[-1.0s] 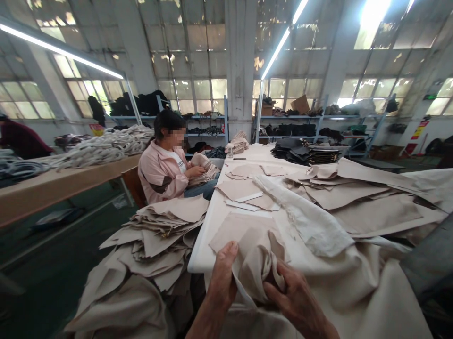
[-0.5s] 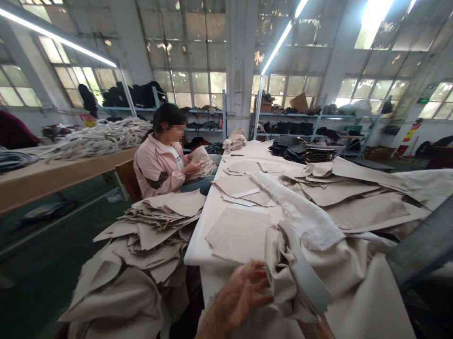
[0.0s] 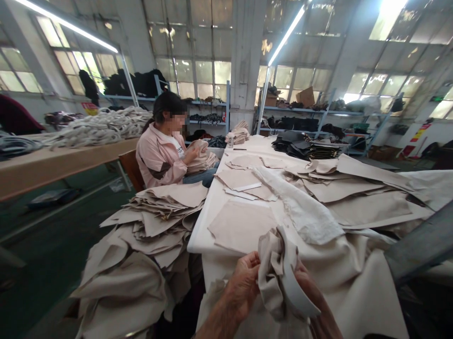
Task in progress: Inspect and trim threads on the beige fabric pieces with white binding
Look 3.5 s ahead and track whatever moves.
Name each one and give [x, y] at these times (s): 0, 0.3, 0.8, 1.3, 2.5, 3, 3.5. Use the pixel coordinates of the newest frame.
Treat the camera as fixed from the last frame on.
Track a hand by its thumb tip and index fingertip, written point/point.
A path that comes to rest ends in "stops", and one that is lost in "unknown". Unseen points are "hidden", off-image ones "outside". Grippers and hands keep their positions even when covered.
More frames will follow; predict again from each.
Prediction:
beige fabric piece with white binding: [282, 275] [271, 285] [259, 288] outside outside outside outside
left hand: [276, 264]/[275, 256] [268, 276]/[273, 273] [227, 260]/[223, 275] [229, 302]/[226, 312] outside outside outside
right hand: [279, 265]/[275, 262] [276, 268]/[283, 277] [293, 300]/[288, 303] outside/[303, 328] unknown

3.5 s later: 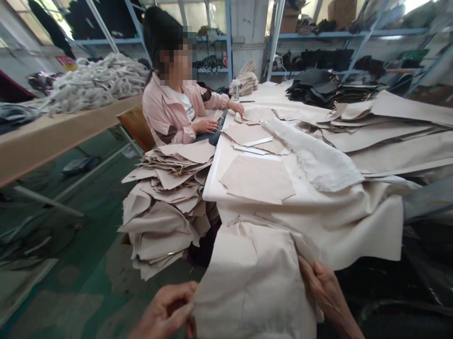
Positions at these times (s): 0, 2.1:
beige fabric piece with white binding: [257, 179] [228, 187]
left hand: [197, 306]/[192, 326] [251, 188]/[253, 192]
right hand: [299, 261]/[298, 270] [261, 195]/[249, 178]

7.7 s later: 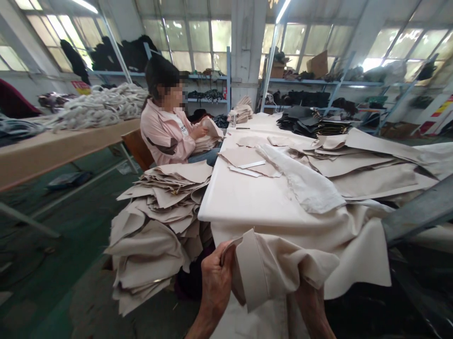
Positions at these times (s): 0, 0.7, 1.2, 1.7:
beige fabric piece with white binding: [276, 268] [237, 248] [217, 255] [149, 246]
left hand: [233, 243]/[237, 243] [183, 243]/[190, 251] [181, 240]/[187, 248] [98, 216]/[105, 220]

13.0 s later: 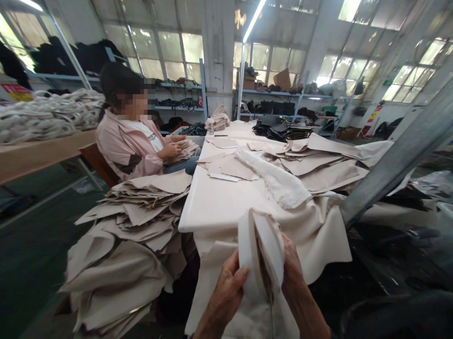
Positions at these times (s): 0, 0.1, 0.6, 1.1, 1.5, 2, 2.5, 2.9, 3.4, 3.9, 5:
beige fabric piece with white binding: [260, 256] [257, 256] [241, 257] [239, 244] [237, 251] [254, 273] [240, 255] [222, 269] [212, 290] [213, 305] [206, 307]
left hand: [252, 265]/[259, 251] [258, 270]/[258, 261] [231, 259]/[234, 252] [227, 268]/[231, 270] [229, 268]/[233, 250] [267, 309]/[276, 292] [223, 263]/[226, 245] [208, 278]/[209, 255] [198, 288]/[204, 284] [212, 291]/[215, 296] [220, 297]/[224, 308]
right hand: [279, 227]/[269, 233] [277, 225]/[269, 229] [244, 276]/[251, 272] [262, 249]/[262, 244] [240, 300]/[233, 272] unknown

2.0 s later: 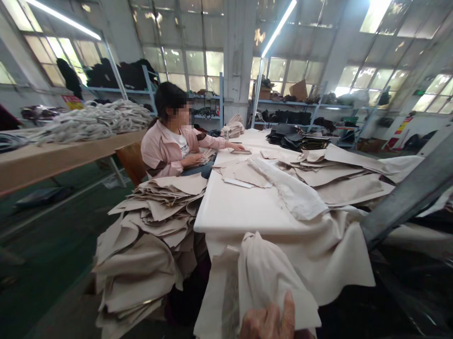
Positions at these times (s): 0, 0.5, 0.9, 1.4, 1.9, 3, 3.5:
beige fabric piece with white binding: [269, 278] [255, 258] [241, 267] [229, 287] [230, 302] [223, 302] [225, 288]
left hand: [281, 316]/[291, 300] [239, 263]/[242, 246] [229, 272]/[229, 253] [218, 282]/[222, 280] [229, 287]/[231, 294] [236, 295]/[239, 307] [240, 321]/[243, 295]

